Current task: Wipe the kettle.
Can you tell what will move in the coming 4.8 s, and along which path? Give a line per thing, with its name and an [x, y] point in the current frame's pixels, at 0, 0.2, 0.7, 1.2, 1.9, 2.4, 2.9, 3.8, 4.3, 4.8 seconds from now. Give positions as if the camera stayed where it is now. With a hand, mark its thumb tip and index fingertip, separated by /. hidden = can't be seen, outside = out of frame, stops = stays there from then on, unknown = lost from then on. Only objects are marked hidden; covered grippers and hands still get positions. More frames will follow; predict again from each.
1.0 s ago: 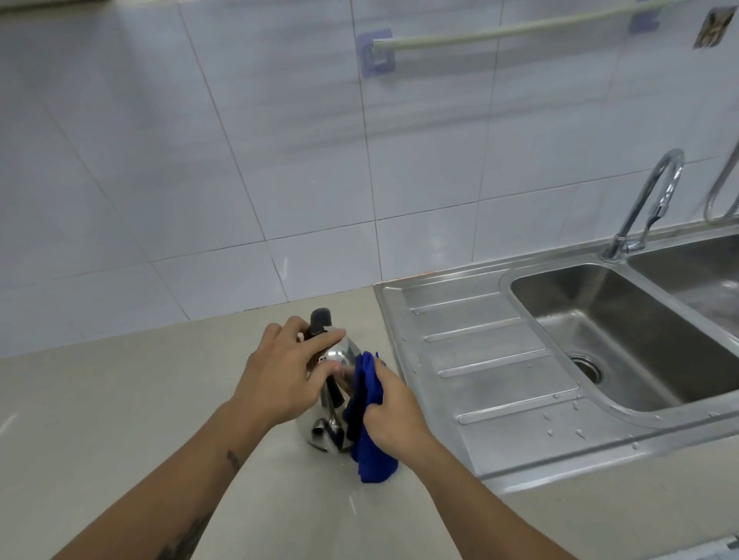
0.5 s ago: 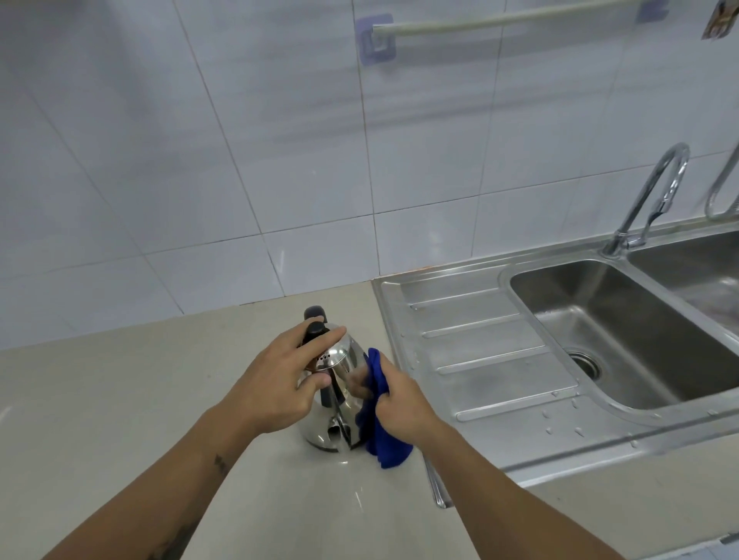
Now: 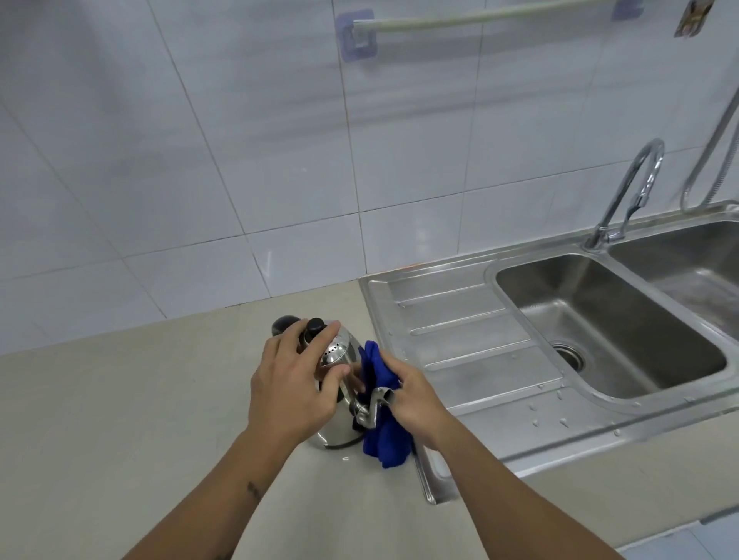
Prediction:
steel gooseneck kettle: [335, 393] [332, 392] [339, 375] [325, 391] [319, 380] [311, 369] [315, 376] [341, 374] [334, 373] [336, 368]
blue cloth: [381, 410] [385, 419] [385, 411] [366, 359] [355, 363] [338, 375] [354, 365] [461, 395] [467, 419] [467, 419]
left hand: [341, 368]/[334, 324] [342, 366]/[334, 326] [344, 333]/[327, 296] [325, 361]/[333, 318] [321, 348]/[331, 312] [304, 343]/[309, 303] [304, 349]/[318, 308] [313, 371]/[342, 320] [290, 358]/[314, 318] [266, 375]/[275, 342]
right hand: [379, 394]/[359, 359] [395, 403]/[363, 376] [392, 411]/[381, 368] [369, 375]/[359, 326] [355, 380]/[353, 329] [330, 385]/[343, 328] [340, 378]/[337, 332] [422, 426]/[436, 385] [392, 348]/[390, 330] [392, 340]/[384, 336]

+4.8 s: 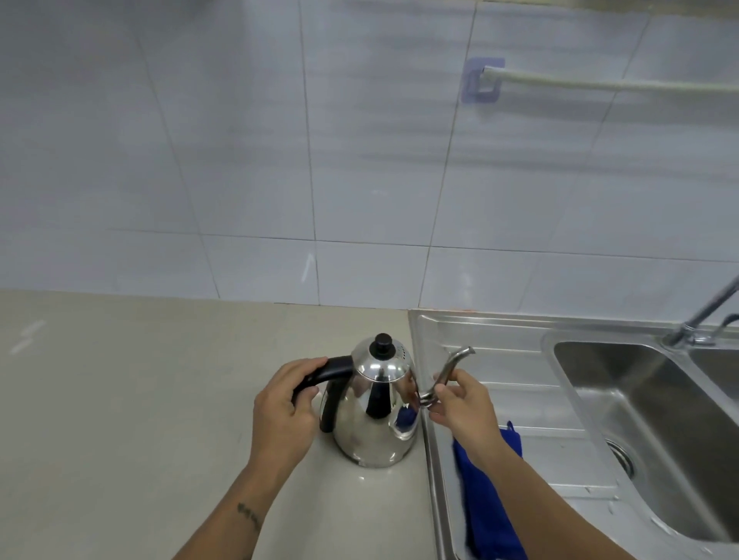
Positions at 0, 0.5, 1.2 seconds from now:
steel gooseneck kettle: [378, 404] [380, 330] [376, 314]
left hand: [308, 390]/[327, 361] [320, 312]/[339, 288] [326, 307]/[340, 275]
right hand: [439, 389]/[432, 383] [437, 327]/[429, 321] [425, 316]/[424, 307]

